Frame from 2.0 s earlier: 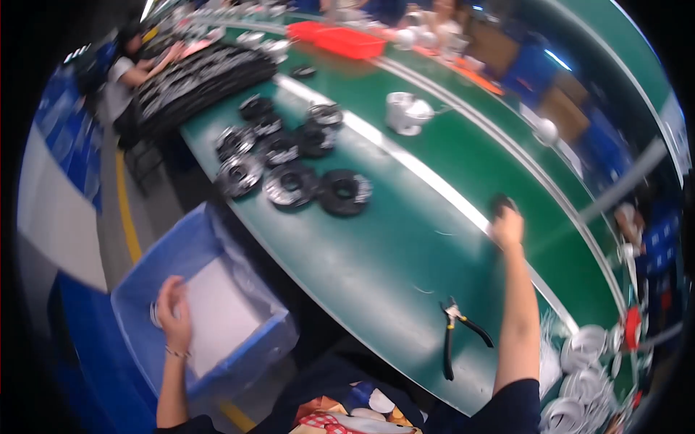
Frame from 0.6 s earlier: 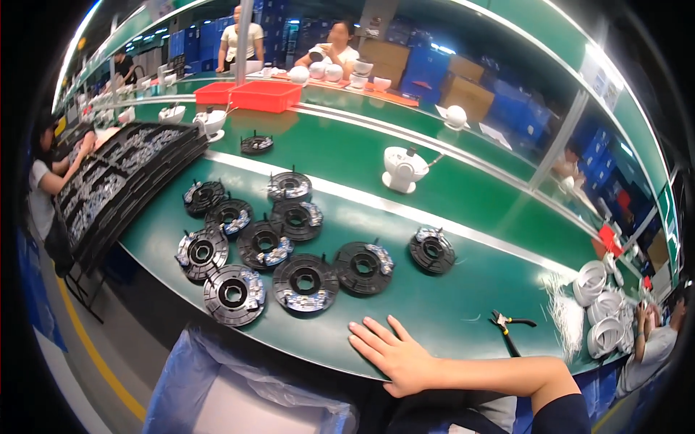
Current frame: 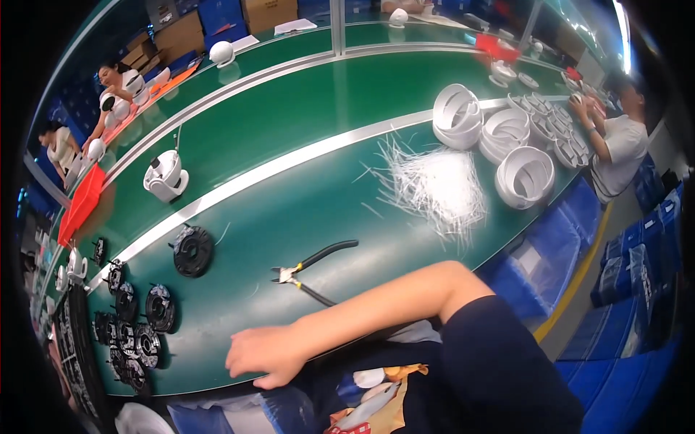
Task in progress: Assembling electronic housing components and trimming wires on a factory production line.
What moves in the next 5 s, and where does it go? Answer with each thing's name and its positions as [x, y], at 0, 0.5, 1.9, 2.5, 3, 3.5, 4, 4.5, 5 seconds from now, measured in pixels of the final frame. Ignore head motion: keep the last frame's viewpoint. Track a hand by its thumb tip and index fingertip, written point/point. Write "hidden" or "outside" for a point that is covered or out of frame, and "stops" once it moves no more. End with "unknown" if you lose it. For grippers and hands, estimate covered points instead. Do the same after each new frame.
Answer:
black and yellow cutting pliers: [298, 276] [298, 276] [298, 276] [298, 276] [316, 227] [270, 123] [282, 118] [309, 104] [334, 285]
stack of white plastic rings: [141, 421] [336, 135] [349, 129] stops
white camera housing with wires: [165, 176] [165, 176] [165, 176] [219, 149] [236, 144] [243, 136] [251, 124] [252, 95] [252, 95]
left hand: [122, 312]/[127, 285] [294, 141]/[310, 139] [307, 154]/[291, 149] [207, 129]/[214, 118] [234, 123]/[237, 119] [244, 116]/[247, 118] [257, 107]/[258, 110] [259, 73]/[260, 72] [378, 180]/[385, 139]
right hand: [263, 383]/[237, 378] [563, 235]/[587, 257] [207, 280]/[84, 258] [357, 324]/[328, 255] [337, 239]/[322, 213] [280, 129]/[282, 118] [292, 118]/[291, 113] [310, 114]/[313, 100] [337, 280]/[326, 245]

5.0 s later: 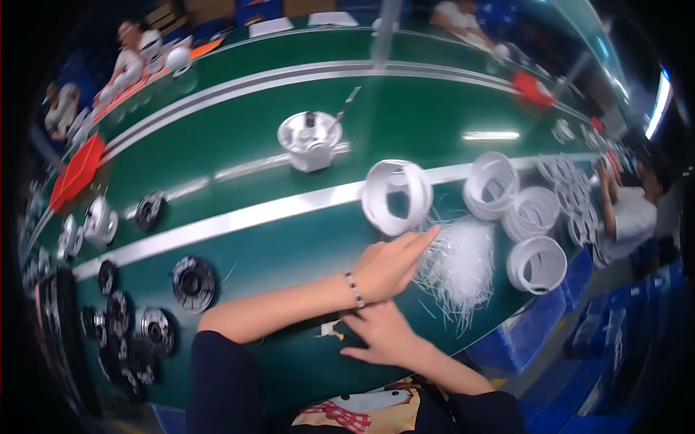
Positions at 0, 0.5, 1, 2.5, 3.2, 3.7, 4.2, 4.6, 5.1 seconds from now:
black and yellow cutting pliers: [339, 329] [286, 356] stops
black disc with circuit board: [194, 284] [192, 285] [216, 239] [206, 240] [188, 260] [167, 271] [158, 275] [148, 280] [129, 282]
stack of white plastic rings: [397, 196] [397, 196] [408, 195] [289, 223] stops
white plastic housing ring: hidden hidden hidden [264, 289] [195, 264] [178, 272] [168, 277] [153, 281] [133, 284]
left hand: [413, 263]/[433, 227] [189, 274]/[176, 252] [211, 253]/[209, 235] [221, 259]/[212, 235] [174, 258]/[210, 240] [165, 254]/[190, 240] [152, 253]/[185, 245] [140, 260]/[176, 249] [132, 266]/[156, 253]
right hand: [351, 344]/[347, 312] [428, 202]/[441, 210] [434, 189]/[453, 188] [281, 307]/[268, 247] [208, 304]/[203, 220] [193, 311]/[194, 228] [190, 313]/[184, 233] [180, 317]/[174, 238] [167, 321]/[160, 244]

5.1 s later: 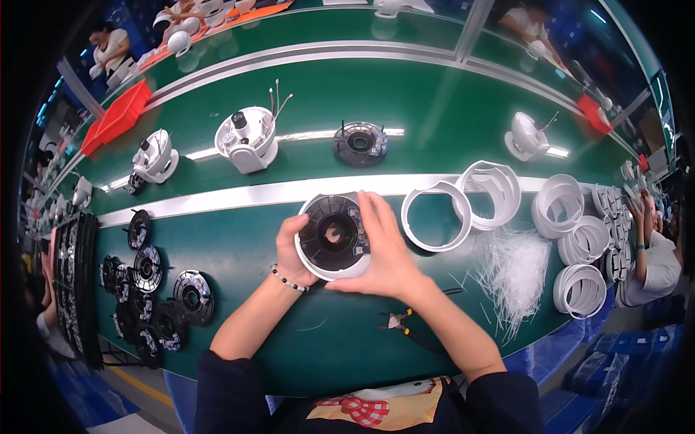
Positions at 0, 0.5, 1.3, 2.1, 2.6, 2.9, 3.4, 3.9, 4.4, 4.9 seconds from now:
black and yellow cutting pliers: [407, 322] [407, 322] [407, 322] [407, 322] [407, 322] [407, 322] [407, 322] [407, 322] [407, 322] [314, 339]
black disc with circuit board: [335, 233] [417, 118] [434, 123] stops
black disc with circuit board: [361, 143] [361, 143] [341, 143] [254, 213] [229, 215] [226, 221] [216, 228] [205, 232] [218, 158] [232, 152]
white plastic housing ring: [335, 238] [418, 119] [435, 123] stops
white plastic housing ring: [437, 216] [413, 213] [371, 196] [251, 204] [233, 212] [233, 215] [215, 225] [205, 234] [219, 156] [233, 153]
left hand: [301, 213]/[340, 201] [392, 95]/[402, 100] [336, 140]/[330, 122] [242, 184]/[279, 178] [228, 187]/[267, 178] [228, 196]/[260, 187] [212, 195]/[262, 194] [217, 202]/[245, 198] [204, 147]/[215, 140] [265, 116]/[274, 90]
right hand: [338, 285]/[367, 192] [380, 258]/[387, 231] [352, 229]/[402, 160] [254, 239]/[306, 164] [246, 249]/[293, 169] [244, 245]/[297, 178] [234, 259]/[273, 186] [225, 265]/[258, 190] [266, 352]/[264, 290] [293, 333]/[299, 312]

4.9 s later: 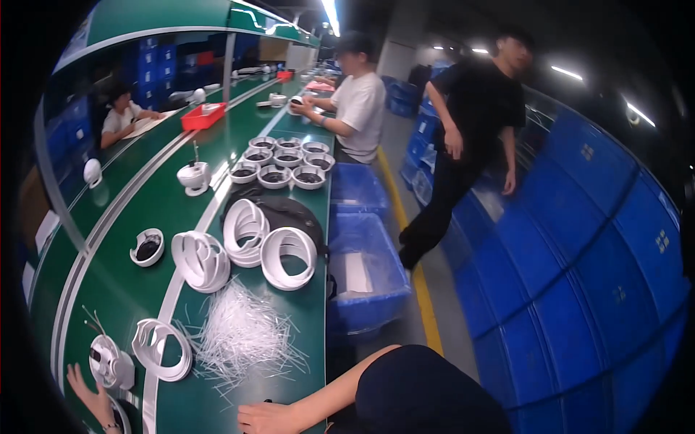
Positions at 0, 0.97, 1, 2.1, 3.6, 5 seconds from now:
black and yellow cutting pliers: [261, 418] [234, 366] [232, 372] [223, 364] [108, 374] outside
white camera housing with wires: [111, 362] outside outside outside [87, 346] [87, 346]
left hand: [97, 380]/[80, 358] outside outside outside [93, 394]/[86, 372] unknown
right hand: outside/[250, 427] [223, 405]/[174, 385] [222, 407]/[173, 389] outside [115, 392]/[107, 379] outside

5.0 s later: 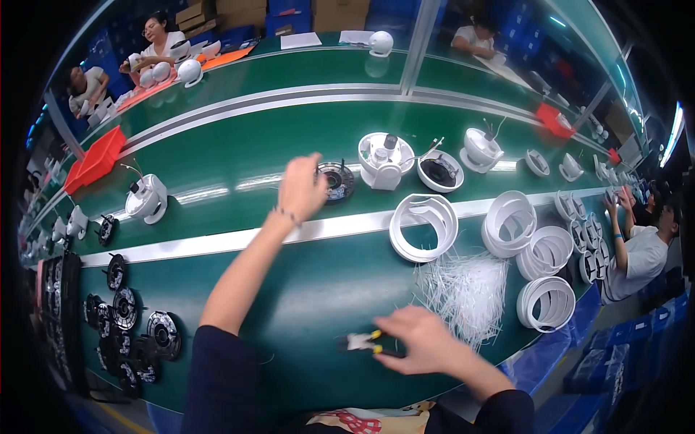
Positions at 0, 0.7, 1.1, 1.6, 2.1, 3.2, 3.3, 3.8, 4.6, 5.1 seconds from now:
black and yellow cutting pliers: [376, 342] [274, 368] stops
black disc with circuit board: [335, 181] [297, 216] [256, 235] [247, 238] [219, 264] [178, 273] [172, 274] [195, 238] [199, 206] [199, 206]
black disc with circuit board: [106, 229] [106, 229] [106, 229] [106, 229] [106, 229] [106, 229] [106, 229] [106, 229] [119, 222] [134, 219]
white plastic housing ring: hidden [422, 223] [334, 272] [307, 251] [216, 264] [172, 272] [165, 272] [193, 235] [200, 206] [200, 206]
white plastic housing ring: hidden hidden hidden hidden hidden hidden hidden hidden [342, 228] [219, 316]
left hand: [327, 181]/[321, 162] [290, 228]/[286, 215] [267, 257]/[251, 234] [263, 260]/[248, 233] [197, 242]/[245, 241] [177, 244]/[210, 242] [173, 243]/[206, 242] [191, 212]/[220, 208] [127, 210]/[124, 203] [132, 216]/[129, 204]
right hand: [384, 353]/[381, 322] [457, 210]/[462, 207] [370, 246]/[372, 245] [304, 282]/[340, 217] [230, 299]/[260, 222] [197, 304]/[203, 228] [195, 305]/[194, 227] [209, 282]/[225, 215] [347, 215]/[344, 205] [209, 343]/[217, 276]

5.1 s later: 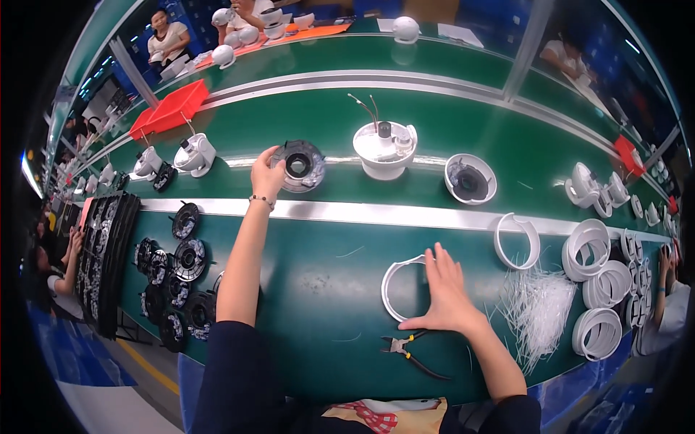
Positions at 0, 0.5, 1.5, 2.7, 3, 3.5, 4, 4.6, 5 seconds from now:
black and yellow cutting pliers: [409, 347] [409, 347] [409, 347] [409, 347] [409, 347] [453, 336] [462, 272] [442, 271] [578, 216]
black disc with circuit board: [298, 166] [328, 196] [314, 251] [360, 199] [356, 170] [426, 185] stops
white plastic housing ring: [410, 290] [387, 283] [327, 246] [359, 197] [357, 171] [426, 185] stops
white camera housing with wires: [384, 149] [384, 149] [384, 149] [384, 149] [384, 149] [474, 176] [424, 288] [427, 290] [421, 278]
left hand: [288, 162]/[283, 147] [312, 196]/[303, 178] [319, 219]/[351, 217] [330, 185]/[346, 178] [325, 148]/[320, 141] [451, 180]/[449, 173] [395, 295]/[397, 271] [404, 271]/[402, 269] [449, 315]/[485, 309]
right hand: [409, 319]/[439, 250] [387, 314]/[406, 246] [343, 277]/[385, 204] [372, 325]/[404, 261] [397, 383]/[401, 333] [482, 365]/[463, 330] [498, 293]/[482, 253] [479, 281]/[456, 254] [580, 256]/[575, 202]

